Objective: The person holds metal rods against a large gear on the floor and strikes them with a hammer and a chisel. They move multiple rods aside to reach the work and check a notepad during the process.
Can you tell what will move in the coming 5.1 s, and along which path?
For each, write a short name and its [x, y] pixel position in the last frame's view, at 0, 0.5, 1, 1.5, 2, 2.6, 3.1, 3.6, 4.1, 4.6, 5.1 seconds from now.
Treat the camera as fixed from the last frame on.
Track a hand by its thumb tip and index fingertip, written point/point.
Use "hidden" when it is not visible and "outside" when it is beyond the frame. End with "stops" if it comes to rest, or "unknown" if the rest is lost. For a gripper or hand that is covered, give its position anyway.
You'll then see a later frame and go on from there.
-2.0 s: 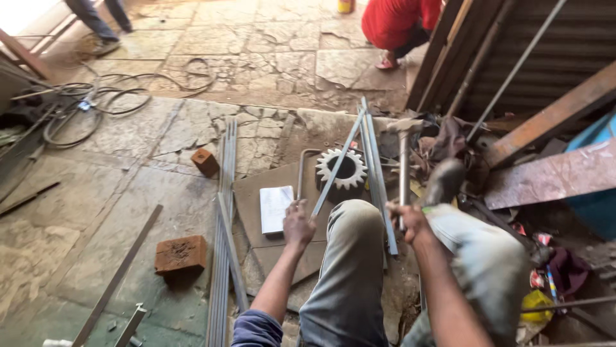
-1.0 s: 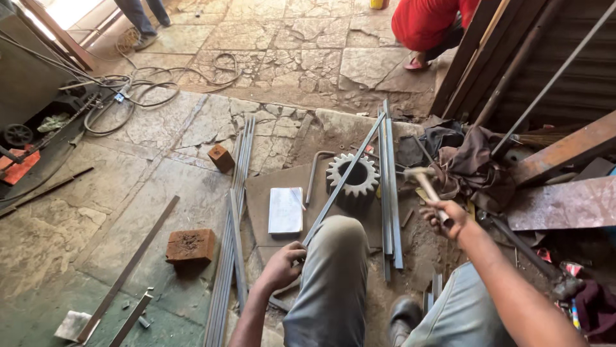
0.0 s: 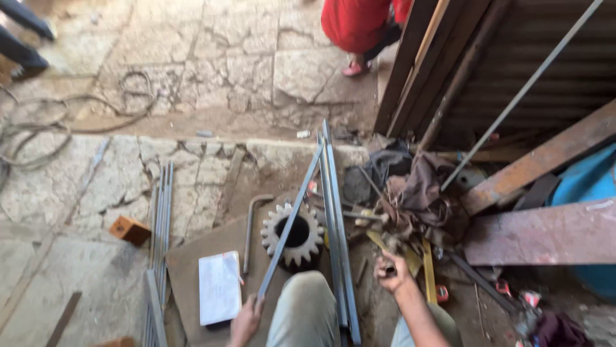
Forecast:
grey steel angle bar: [292, 218] [290, 216] [277, 227] [297, 229] [294, 221] [287, 227] [268, 234] [280, 220] [281, 219] [282, 223] [282, 218]
hammer with metal pipe handle: [390, 258] [393, 254] [405, 263] [409, 255] [404, 255] [382, 287] [378, 288] [374, 290] [377, 291] [385, 292] [398, 282]
left hand: [266, 294]/[257, 289] [261, 290]/[257, 288] [260, 272]/[271, 264] [289, 267]/[312, 276] [288, 276]/[313, 272] [293, 254]/[318, 270] [259, 274]/[269, 275] [264, 294]/[260, 305] [262, 300]/[251, 295] [248, 307]/[237, 286] [252, 301]/[244, 298]
right hand: [381, 247]/[378, 254] [386, 241]/[376, 247] [410, 252]/[403, 252] [415, 249]/[407, 251] [406, 252]/[401, 251] [381, 294]/[384, 296] [372, 289]/[365, 281] [360, 282]/[344, 300] [369, 301]/[372, 276] [382, 299]/[387, 278] [413, 276]/[407, 272]

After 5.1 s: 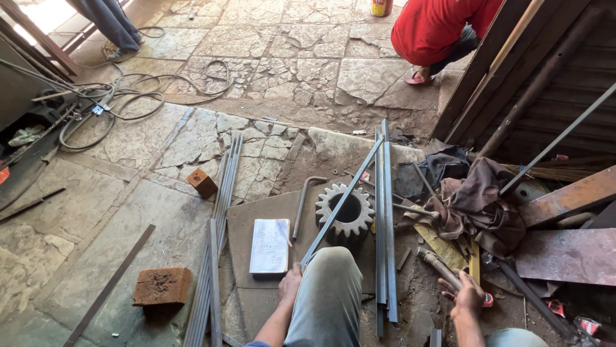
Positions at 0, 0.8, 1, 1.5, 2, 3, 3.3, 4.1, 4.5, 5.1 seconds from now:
grey steel angle bar: [343, 200] [336, 209] [333, 213] [355, 197] [366, 192] [336, 214] [332, 213] [314, 229] [323, 238] [335, 210]
hammer with metal pipe handle: [446, 274] [445, 271] [447, 269] [441, 267] [440, 281] [434, 256] [512, 234] [415, 149] [372, 211] [375, 256]
left hand: [306, 265]/[298, 264] [307, 265]/[310, 283] [304, 259]/[310, 273] [347, 229]/[368, 230] [372, 220]/[395, 208] [320, 260]/[316, 271] [300, 277]/[294, 292] [279, 299]/[266, 306] [281, 308]/[268, 308] [319, 249]/[322, 258]
right hand: [463, 270]/[456, 266] [455, 266]/[444, 264] [455, 265]/[444, 263] [457, 268]/[446, 266] [454, 282]/[445, 278] [424, 276]/[426, 278] [423, 230]/[423, 232] [411, 173]/[398, 184] [377, 229]/[381, 239] [383, 286]/[391, 291]

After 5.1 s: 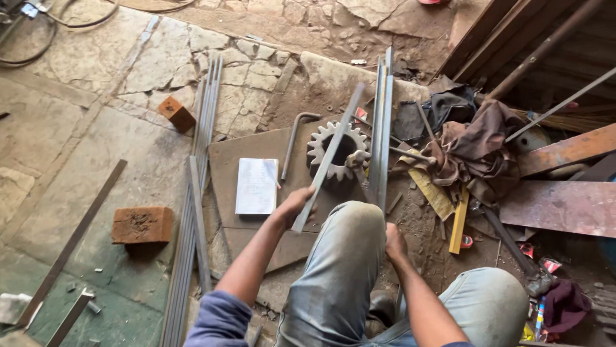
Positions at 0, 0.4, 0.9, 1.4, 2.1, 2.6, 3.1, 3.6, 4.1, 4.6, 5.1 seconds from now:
grey steel angle bar: [333, 147] [367, 117] [365, 111] [339, 138] [312, 176] [334, 149] [374, 121] [349, 131] [334, 136] [336, 127] [349, 122]
hammer with metal pipe handle: [370, 196] [371, 202] [371, 205] [471, 150] [368, 168] [371, 190] [376, 204] [411, 181] [486, 113] [442, 109] [367, 173]
left hand: [314, 189]/[317, 198] [372, 149]/[392, 151] [371, 132]/[396, 149] [329, 170]/[335, 184] [277, 259]/[273, 268] [328, 195]/[329, 189] [372, 139]/[392, 147] [342, 151]/[356, 161] [303, 204]/[297, 218] [308, 194]/[303, 211] [322, 187]/[315, 199]
right hand: [375, 225]/[382, 229] [375, 217]/[377, 229] [375, 221]/[368, 234] [463, 186]/[437, 196] [368, 192]/[368, 204] [378, 226]/[382, 226] [375, 232]/[373, 233] [409, 213]/[403, 230] [464, 132]/[446, 122] [427, 137]/[408, 146] [374, 194]/[371, 207]

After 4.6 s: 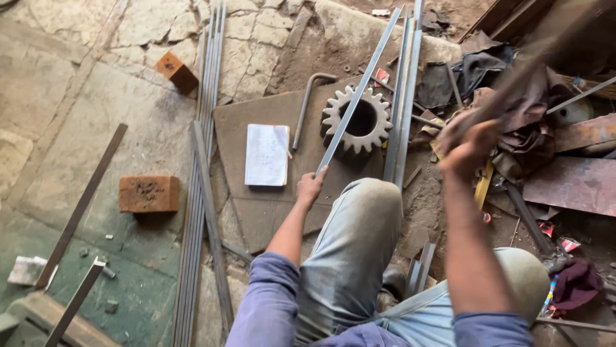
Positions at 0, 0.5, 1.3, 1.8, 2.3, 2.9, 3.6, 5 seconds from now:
grey steel angle bar: [360, 91] [375, 84] [411, 102] [424, 91] [356, 118] [353, 126] [402, 115] [361, 121]
hammer with metal pipe handle: [515, 82] [395, 147] [389, 159] [388, 160] [530, 126] [393, 145] [398, 179] [454, 153]
left hand: [326, 167]/[320, 184] [342, 158]/[333, 171] [405, 146]/[433, 153] [429, 125]/[464, 123] [350, 175]/[346, 179] [305, 225]/[300, 211] [396, 155]/[406, 140] [345, 178]/[342, 177]
right hand: [489, 118]/[458, 125] [403, 172]/[397, 185] [386, 194]/[382, 195] [387, 194]/[379, 202] [502, 175]/[477, 188] [391, 177]/[395, 180] [395, 211]/[400, 210] [457, 194]/[437, 203]

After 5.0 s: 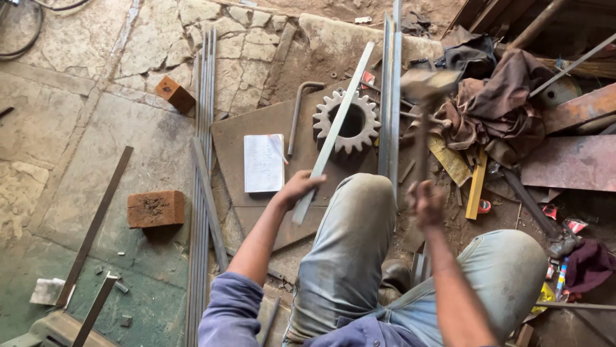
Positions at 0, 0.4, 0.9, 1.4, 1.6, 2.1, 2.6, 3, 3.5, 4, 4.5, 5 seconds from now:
grey steel angle bar: [337, 123] [339, 117] [325, 135] [306, 159] [304, 152] [327, 110] [330, 111] [341, 106] [347, 90] [351, 90] [340, 113] [329, 133]
hammer with metal pipe handle: [424, 143] [514, 113] [424, 71] [393, 124] [392, 137] [375, 170] [377, 180] [368, 170] [372, 170] [369, 171] [386, 184] [395, 161]
left hand: [327, 178]/[326, 178] [310, 185]/[303, 199] [294, 210]/[288, 225] [275, 239]/[271, 254] [281, 226]/[278, 235] [310, 184]/[297, 161] [338, 141]/[350, 134] [363, 146]/[394, 142] [363, 122]/[401, 109] [359, 117]/[404, 133] [337, 132]/[356, 144] [305, 199]/[294, 206]
right hand: [429, 181]/[415, 193] [462, 144]/[428, 131] [420, 118]/[408, 129] [399, 153]/[394, 171] [402, 165]/[404, 188] [384, 185]/[385, 207] [379, 186]/[381, 206] [376, 187]/[378, 205] [381, 187]/[382, 205] [378, 191]/[380, 207] [385, 202]/[384, 208] [410, 190]/[402, 206]

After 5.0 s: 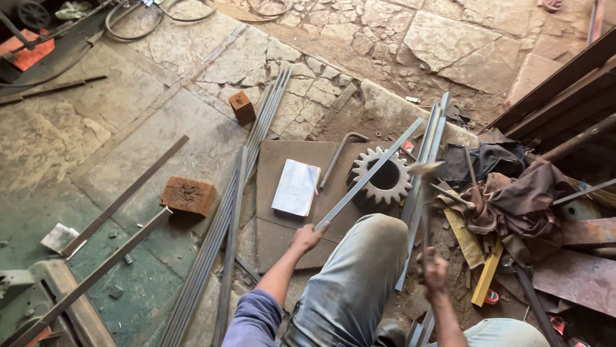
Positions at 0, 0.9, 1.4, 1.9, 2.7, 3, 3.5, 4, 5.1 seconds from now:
grey steel angle bar: [369, 174] [343, 195] [366, 163] [400, 154] [407, 144] [414, 140] [407, 135] [411, 128] [376, 151]
hammer with metal pipe handle: [426, 217] [406, 207] [404, 220] [405, 227] [402, 228] [399, 223] [397, 218] [398, 226] [489, 171]
left hand: [328, 225]/[314, 230] [290, 254]/[276, 269] [344, 198]/[343, 206] [400, 187]/[414, 190] [401, 182]/[416, 183] [410, 178]/[430, 185] [404, 176]/[425, 182] [410, 153]/[447, 175] [338, 206]/[329, 218]
right hand: [434, 248]/[420, 261] [405, 231]/[404, 243] [404, 240]/[401, 256] [402, 236]/[400, 255] [398, 229]/[395, 248] [397, 232]/[392, 248] [392, 232]/[391, 246] [396, 251]/[391, 258] [447, 200]/[431, 196]

